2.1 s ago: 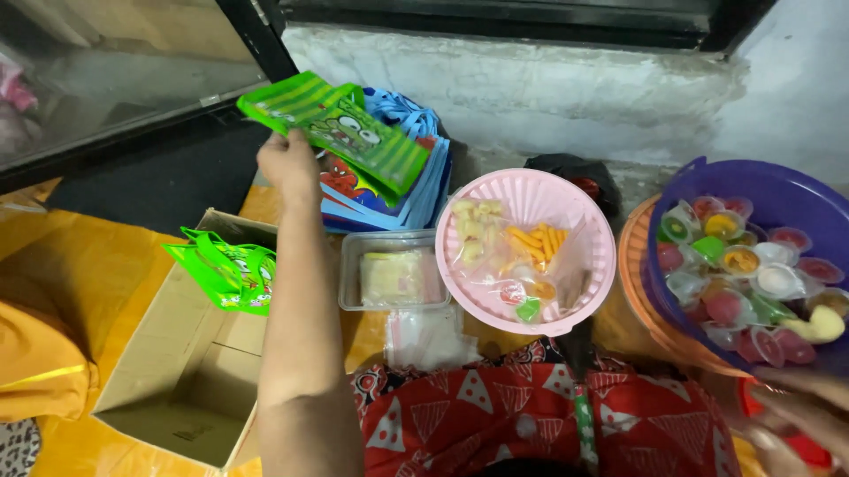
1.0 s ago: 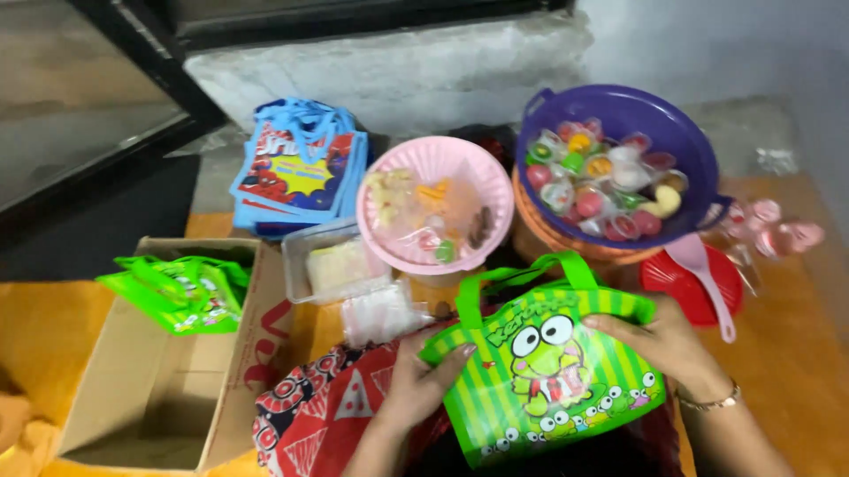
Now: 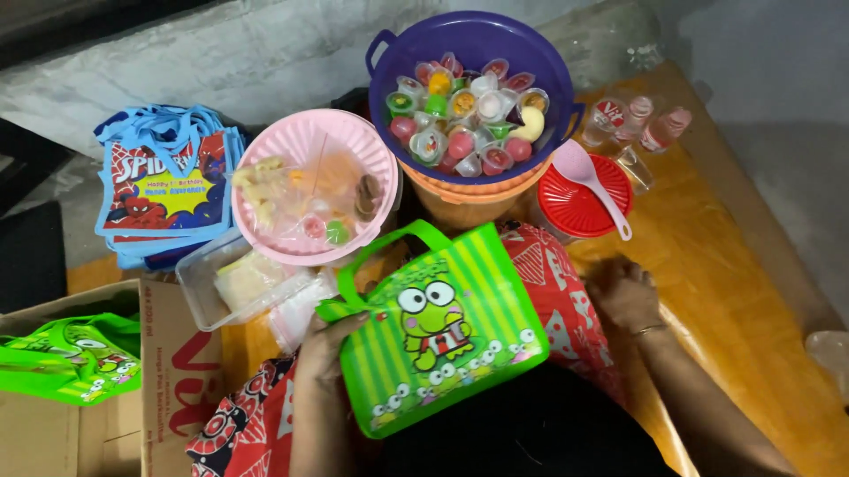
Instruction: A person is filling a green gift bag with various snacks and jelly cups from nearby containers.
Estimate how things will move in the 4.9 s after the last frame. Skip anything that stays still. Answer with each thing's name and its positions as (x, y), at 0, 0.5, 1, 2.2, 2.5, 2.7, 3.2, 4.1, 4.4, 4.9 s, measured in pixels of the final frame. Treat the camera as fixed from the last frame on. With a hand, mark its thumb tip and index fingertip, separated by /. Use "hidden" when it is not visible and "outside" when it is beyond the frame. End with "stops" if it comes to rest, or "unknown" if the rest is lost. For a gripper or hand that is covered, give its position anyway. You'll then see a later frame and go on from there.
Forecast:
green Keroppi gift bag: (435, 331) (390, 380) (350, 418) (485, 309) (531, 292) (527, 303) (505, 318) (543, 300) (543, 306) (533, 313)
brown feather duster: (419, 256) (419, 256) (424, 259) (581, 284) (558, 320) (648, 327) (672, 240) (813, 246) (576, 361) (646, 297)
left hand: (368, 317)/(366, 295) (317, 354)/(308, 341) (268, 383)/(252, 363) (413, 294)/(414, 282) (465, 311)/(455, 302) (463, 315)/(452, 309) (449, 331)/(456, 316) (518, 387)/(554, 362) (516, 391)/(550, 385) (515, 390)/(528, 376)
right hand: (588, 283)/(602, 262) (538, 229)/(535, 223) (433, 276)/(440, 243) (675, 414)/(667, 364) (657, 391)/(630, 349) (693, 365)/(681, 338) (732, 398)/(736, 370) (772, 379)/(755, 389) (652, 407)/(644, 378) (662, 361)/(670, 336)

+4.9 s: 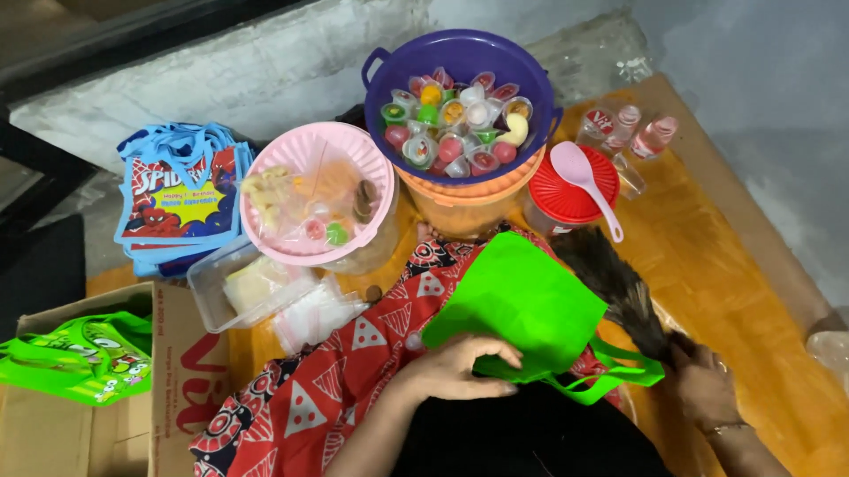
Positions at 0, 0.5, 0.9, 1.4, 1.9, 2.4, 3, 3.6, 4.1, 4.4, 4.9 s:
green Keroppi gift bag: (517, 309) (501, 300) (503, 301) (489, 284) (442, 302) (401, 332) (366, 348) (326, 363) (351, 336) (370, 341) (361, 329)
brown feather duster: (624, 291) (537, 297) stops
left hand: (500, 382)/(514, 369) (551, 374)/(539, 334) (532, 363)/(521, 357) (472, 306)/(471, 301) (413, 308)/(407, 305) (314, 345)/(309, 347) (243, 366)/(236, 367) (331, 366)/(334, 318) (242, 342)/(247, 331) (254, 385)/(248, 359) (277, 375)/(291, 365)
right hand: (656, 364)/(663, 339) (590, 337)/(564, 314) (580, 308)/(573, 305) (569, 284)/(562, 264) (496, 347)/(503, 339) (583, 317)/(579, 275) (451, 363)/(459, 360) (381, 445)/(384, 447) (434, 341)/(430, 353) (478, 303)/(454, 310) (432, 310)/(427, 311)

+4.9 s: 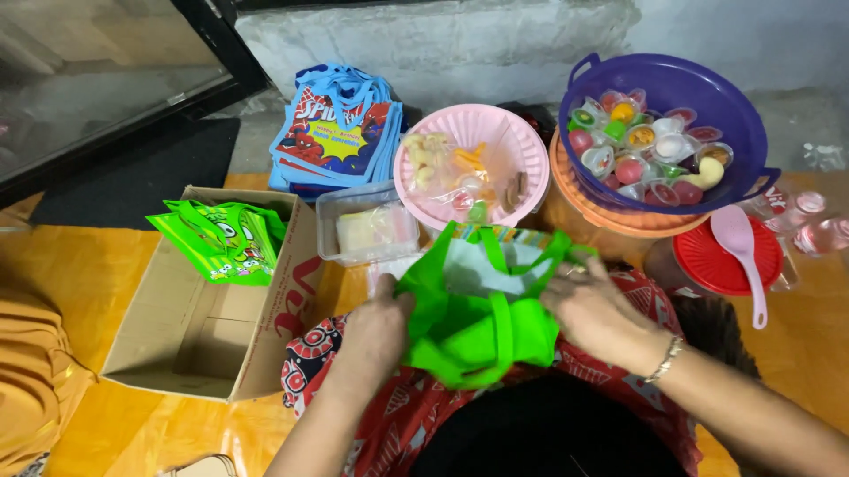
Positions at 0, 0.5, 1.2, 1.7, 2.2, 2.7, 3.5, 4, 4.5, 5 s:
green Keroppi gift bag: (480, 305) (494, 306) (489, 304) (485, 301) (485, 303) (483, 322) (482, 325) (479, 322) (477, 318) (477, 314)
clear packet of brown snacks: (513, 191) (513, 191) (509, 182) (506, 174) (439, 301) (443, 335) stops
clear packet of jelly cups: (471, 199) (471, 199) (471, 199) (471, 199) (471, 199) (471, 199) (465, 196) (462, 188) (513, 229) (474, 331)
left hand: (394, 314)/(406, 311) (436, 359)/(419, 298) (420, 359)/(436, 310) (427, 346)/(428, 299) (425, 355)/(411, 305) (413, 360)/(429, 332) (421, 363)/(423, 342) (417, 362)/(420, 323) (403, 356)/(405, 294) (405, 357)/(406, 307)
right hand: (552, 314)/(546, 313) (612, 336)/(584, 337) (461, 179)/(487, 107) (502, 156)/(509, 147) (456, 323)/(443, 325) (450, 356)/(434, 347) (454, 211)/(467, 189) (463, 197)/(465, 168) (529, 233)/(500, 205) (484, 331)/(460, 321)

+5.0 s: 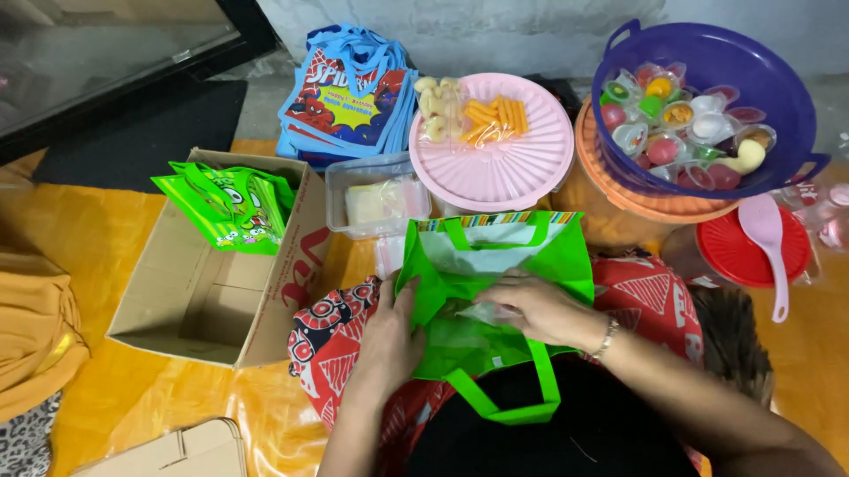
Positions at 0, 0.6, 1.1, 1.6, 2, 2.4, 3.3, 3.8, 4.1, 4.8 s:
green Keroppi gift bag: (494, 294) (498, 307) (496, 303) (492, 299) (487, 312) (487, 332) (497, 324) (485, 323) stops
clear packet of jelly cups: (488, 311) (489, 322) (490, 317) (488, 307) (495, 321) (488, 341) stops
clear packet of orange sticks: (495, 119) (495, 119) (495, 119) (495, 119) (495, 119) (495, 119) (495, 119) (477, 122) (515, 136) (489, 281)
left hand: (417, 335)/(420, 284) (415, 336)/(419, 280) (407, 340)/(408, 277) (395, 342)/(398, 271) (392, 348)/(394, 273) (426, 334)/(422, 306) (436, 318)/(456, 258) (471, 317)/(483, 277) (499, 314)/(501, 303) (477, 209)/(493, 227)
right hand: (499, 312)/(475, 301) (502, 321)/(487, 310) (494, 315)/(483, 299) (504, 320)/(473, 295) (510, 319)/(484, 312) (534, 351)/(477, 329) (504, 230)/(496, 201) (471, 151)/(483, 95) (501, 146)/(507, 117) (501, 294)/(486, 270)

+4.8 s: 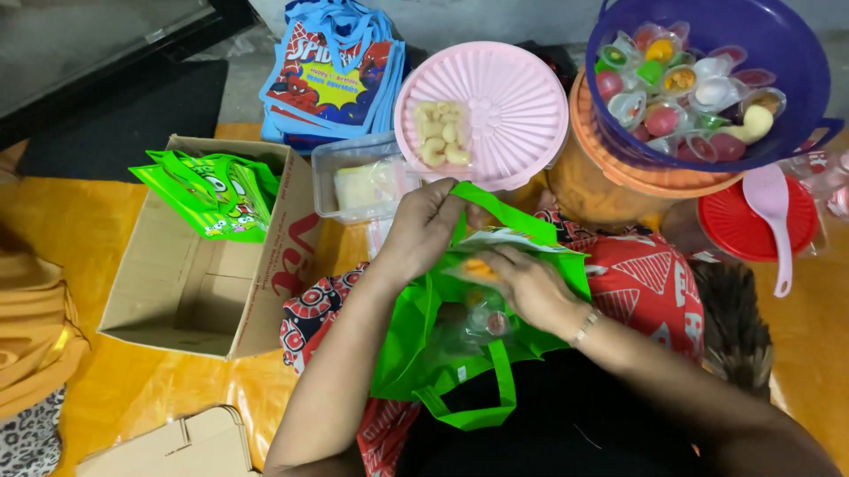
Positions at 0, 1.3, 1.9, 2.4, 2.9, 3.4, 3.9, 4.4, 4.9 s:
green Keroppi gift bag: (475, 318) (472, 310) (476, 321) (477, 309) (496, 312) (511, 295) (482, 290) (495, 288) (526, 285)
clear packet of pale puffs: (442, 134) (424, 136) (469, 314) (464, 298) (460, 285) stops
small pink-labeled water bottle: outside outside outside outside outside outside (842, 204) (804, 231) (797, 316)
small pink-labeled water bottle: (837, 171) (837, 171) (837, 171) (837, 171) (837, 171) (837, 171) (837, 171) (835, 188) (832, 265)
left hand: (464, 195)/(481, 214) (456, 260)/(471, 267) (466, 215)/(478, 230) (462, 254)/(463, 264) (453, 263)/(471, 269) (430, 276)/(452, 270) (399, 284)/(407, 275) (409, 273)/(417, 267) (453, 280)/(469, 263)
right hand: (495, 282)/(478, 257) (417, 167)/(412, 120) (483, 341)/(459, 307) (439, 316)/(435, 298) (626, 323)/(611, 290) outside (832, 182)/outside (841, 203)/outside (816, 292)/(844, 272)

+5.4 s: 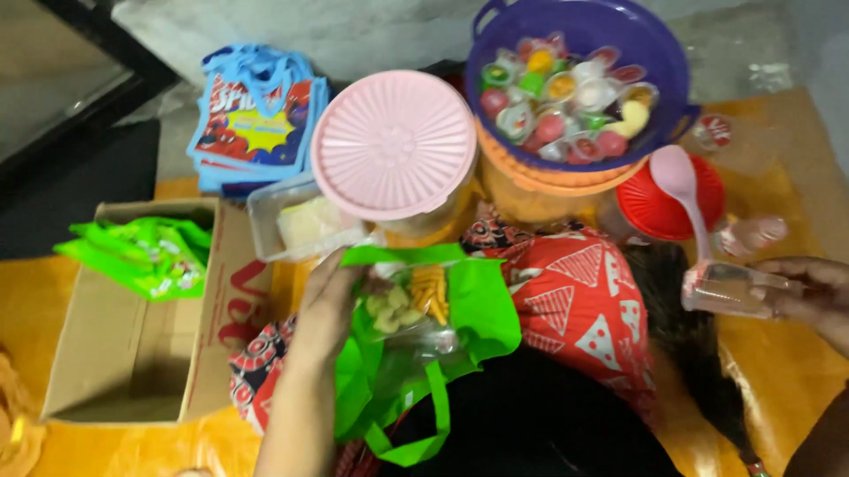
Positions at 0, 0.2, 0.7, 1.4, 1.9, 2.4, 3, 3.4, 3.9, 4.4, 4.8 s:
green Keroppi gift bag: (422, 338) (417, 338) (395, 344) (385, 355) (420, 344) (418, 340) (414, 340) (417, 332) (422, 341) stops
small pink-labeled water bottle: (734, 290) (585, 325) hidden hidden hidden hidden hidden hidden hidden hidden hidden
left hand: (360, 268)/(370, 277) (372, 262)/(389, 271) (405, 290)/(424, 299) (425, 321)/(441, 339) (383, 308)/(379, 272) (405, 330)/(417, 310) (400, 320)/(419, 305) (416, 321)/(424, 312) (418, 327)/(425, 308) (423, 319)/(436, 312) (405, 305)/(423, 293)
right hand: (755, 298)/(753, 269) (612, 342)/(586, 310) (444, 313)/(445, 310) (448, 312)/(460, 312) (470, 334)/(463, 297) (461, 375)/(451, 353) (454, 362)/(451, 362) (464, 352)/(443, 349) (486, 363)/(488, 364) (455, 368)/(452, 369) (447, 397)/(442, 393)

